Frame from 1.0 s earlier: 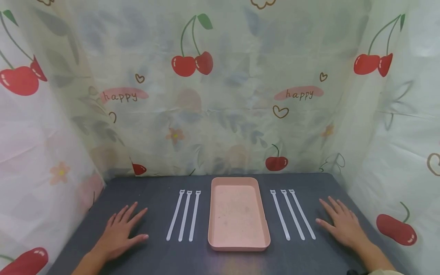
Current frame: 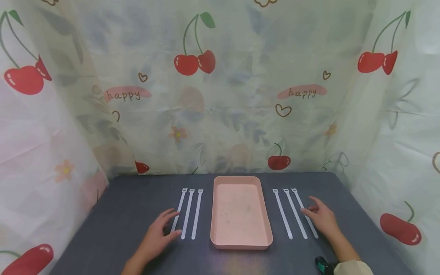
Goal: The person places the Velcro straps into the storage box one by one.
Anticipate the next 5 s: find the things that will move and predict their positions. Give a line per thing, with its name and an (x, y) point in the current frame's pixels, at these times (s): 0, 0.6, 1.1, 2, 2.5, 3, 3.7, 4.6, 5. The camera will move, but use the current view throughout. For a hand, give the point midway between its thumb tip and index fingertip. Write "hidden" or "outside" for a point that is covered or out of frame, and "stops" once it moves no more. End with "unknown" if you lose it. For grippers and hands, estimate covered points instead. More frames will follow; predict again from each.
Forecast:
white Velcro strap: (305, 213) (305, 213) (304, 213) (311, 218) (296, 204) (273, 196) (248, 203) (244, 210) (241, 211)
left hand: (183, 217) (198, 207) (207, 209) (214, 217) stops
right hand: (303, 201) (302, 202) (301, 203) (298, 197) (286, 183) (267, 177) (247, 184) (241, 196) (240, 198)

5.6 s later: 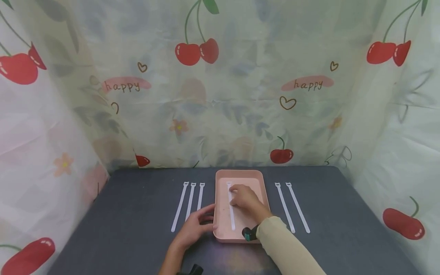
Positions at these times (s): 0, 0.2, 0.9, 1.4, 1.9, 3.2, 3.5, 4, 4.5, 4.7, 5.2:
white Velcro strap: (231, 206) (228, 206) (221, 205) stops
right hand: (230, 195) (227, 194) (221, 192) (221, 191) (226, 185) (272, 177) (279, 180) (287, 186) (291, 192) stops

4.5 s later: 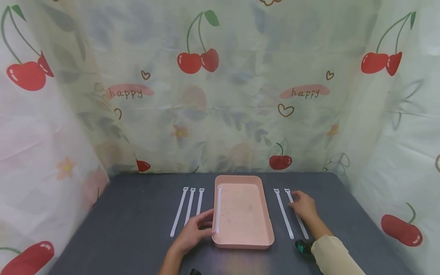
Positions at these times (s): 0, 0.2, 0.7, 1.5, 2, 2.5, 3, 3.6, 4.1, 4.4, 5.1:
white Velcro strap: (297, 214) (297, 214) (297, 214) (296, 214) (297, 216) (299, 214) (292, 208) (278, 203) (265, 201) (258, 202) (247, 206)
right hand: (289, 197) (291, 198) (291, 199) (288, 199) (289, 200) (291, 195) (284, 188) (270, 183) (257, 181) (250, 181) (242, 187)

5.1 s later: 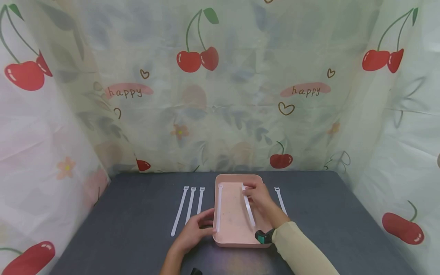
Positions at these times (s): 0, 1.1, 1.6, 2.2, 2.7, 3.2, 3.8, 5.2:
white Velcro strap: (247, 205) (243, 212) (243, 212) (231, 211) (227, 209) stops
right hand: (242, 186) (239, 197) (238, 198) (230, 197) (227, 196) (226, 195) (227, 194) (259, 184)

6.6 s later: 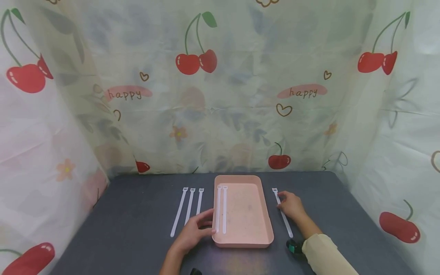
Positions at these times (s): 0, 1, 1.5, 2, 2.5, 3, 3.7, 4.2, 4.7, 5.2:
white Velcro strap: (283, 212) (280, 214) (279, 208) (271, 199) (260, 199) (249, 204) (242, 208) (241, 210) (243, 211) (238, 210)
right hand: (277, 199) (272, 198) (270, 191) (263, 181) (250, 180) (241, 185) (237, 192) (237, 195) stops

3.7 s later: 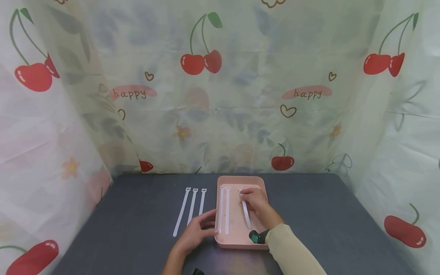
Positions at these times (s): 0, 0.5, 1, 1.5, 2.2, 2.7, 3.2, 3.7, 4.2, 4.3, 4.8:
white Velcro strap: (245, 209) (244, 211) (245, 212) (241, 211) (234, 211) stops
right hand: (240, 193) (239, 195) (240, 197) (238, 198) (233, 198) (235, 195) (243, 189) (257, 189) (265, 196) (265, 198) (266, 204)

